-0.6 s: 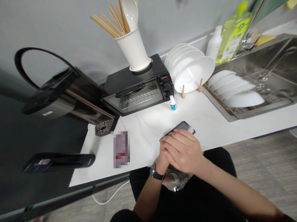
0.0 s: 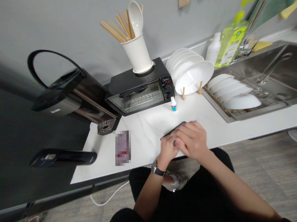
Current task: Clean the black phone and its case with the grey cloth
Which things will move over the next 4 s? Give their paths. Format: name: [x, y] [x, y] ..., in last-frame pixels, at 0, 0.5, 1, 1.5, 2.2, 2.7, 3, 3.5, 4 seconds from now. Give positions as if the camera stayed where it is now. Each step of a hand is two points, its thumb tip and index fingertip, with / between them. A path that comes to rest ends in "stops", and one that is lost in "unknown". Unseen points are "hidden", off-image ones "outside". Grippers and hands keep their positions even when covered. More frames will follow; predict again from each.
black phone: [175, 143] [165, 126] [175, 132] [170, 140] [175, 134] [179, 133] [174, 136] [177, 134] [172, 138]
grey cloth: hidden [206, 131] [189, 132] [178, 132] [170, 147] [168, 139] [178, 142] [163, 142] [183, 131]
left hand: [180, 138]/[181, 141] [171, 134]/[169, 129] [167, 141]/[171, 135] [173, 152]/[172, 137] [167, 152]/[160, 133] [168, 150]/[160, 133] [170, 151]/[159, 133] [166, 152]/[158, 133] [171, 151]/[160, 132]
right hand: [174, 138]/[172, 141] [224, 117]/[210, 128] [182, 123]/[180, 128] [178, 129]/[175, 125] [171, 158]/[163, 146] [163, 146]/[162, 132] [176, 153]/[170, 139] [160, 155]/[159, 139] [181, 137]/[179, 125]

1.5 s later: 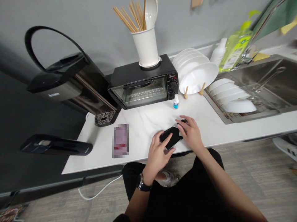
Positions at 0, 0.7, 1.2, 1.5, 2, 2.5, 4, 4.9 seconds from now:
black phone: [171, 136] [176, 131] [180, 130] [175, 133] [178, 131] [173, 135] stops
grey cloth: [179, 129] [171, 143] [169, 135] [178, 139] [163, 138] [184, 129] [182, 135] [183, 130]
left hand: [173, 148]/[173, 134] [167, 148]/[162, 129] [167, 146]/[161, 128] [170, 147]/[160, 128] [165, 147]/[159, 129] [171, 147]/[162, 128] [171, 146]/[159, 127] [172, 145]/[159, 127]
right hand: [180, 126]/[177, 122] [170, 154]/[163, 141] [163, 142]/[163, 128] [176, 149]/[171, 135] [160, 150]/[160, 134] [181, 135]/[181, 122] [184, 140]/[180, 129] [183, 133]/[182, 123]

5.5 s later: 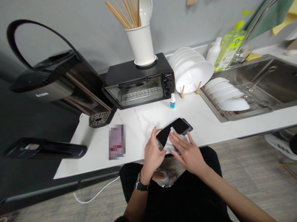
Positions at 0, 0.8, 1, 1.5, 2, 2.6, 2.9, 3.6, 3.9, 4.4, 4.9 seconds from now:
grey cloth: [171, 141] [173, 140] [180, 127] [168, 142] [165, 130] [177, 124] [160, 135] [161, 135] [177, 128] [165, 139] [164, 130]
right hand: [173, 150]/[169, 136] [174, 150]/[170, 136] [180, 132]/[179, 120] [165, 153]/[162, 138] [163, 138]/[164, 126] [176, 128]/[176, 119] [157, 152]/[155, 138] [158, 148]/[156, 135] [177, 135]/[175, 125] [163, 151]/[159, 139] [160, 140]/[161, 128]

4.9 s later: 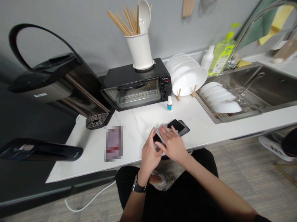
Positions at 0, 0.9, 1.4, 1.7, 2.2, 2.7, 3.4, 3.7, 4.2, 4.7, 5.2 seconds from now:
black phone: [171, 130] [170, 131] [171, 130] [165, 137] [164, 137] [171, 130] [167, 135] [170, 135] [175, 135] [155, 134] [172, 147]
dark phone case: [183, 129] [183, 129] [183, 129] [183, 129] [183, 129] [183, 129] [183, 129] [183, 129] [188, 142] [195, 137] [182, 133]
grey cloth: [161, 132] [159, 142] [158, 136] [171, 127] [167, 130] [162, 136] [176, 128] [149, 118] [144, 124] stops
left hand: [161, 146]/[153, 129] [159, 147]/[153, 129] [160, 147]/[152, 129] [165, 146]/[154, 128] [165, 146]/[153, 128] [163, 146]/[153, 129] [165, 146]/[155, 129] [166, 147]/[162, 135] [171, 144]/[165, 127] [156, 144]/[149, 132] [175, 159]/[164, 142]
right hand: [157, 142]/[158, 130] [155, 159]/[152, 143] [154, 149]/[154, 134] [172, 134]/[169, 124] [168, 136]/[166, 126] [164, 143]/[161, 132] [179, 130]/[175, 126] [149, 125]/[146, 114] [182, 143]/[183, 123] [194, 142]/[192, 128] [180, 146]/[168, 142]

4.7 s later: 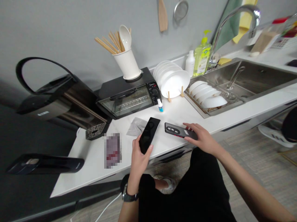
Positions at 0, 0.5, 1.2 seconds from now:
black phone: [149, 135] [165, 145] [164, 147]
dark phone case: [181, 131] [171, 130] [164, 145]
left hand: [151, 144]/[143, 134] [169, 155]/[157, 141] [160, 157]/[164, 166]
right hand: [184, 137]/[182, 125] [173, 143]/[163, 141] [170, 154]/[162, 147]

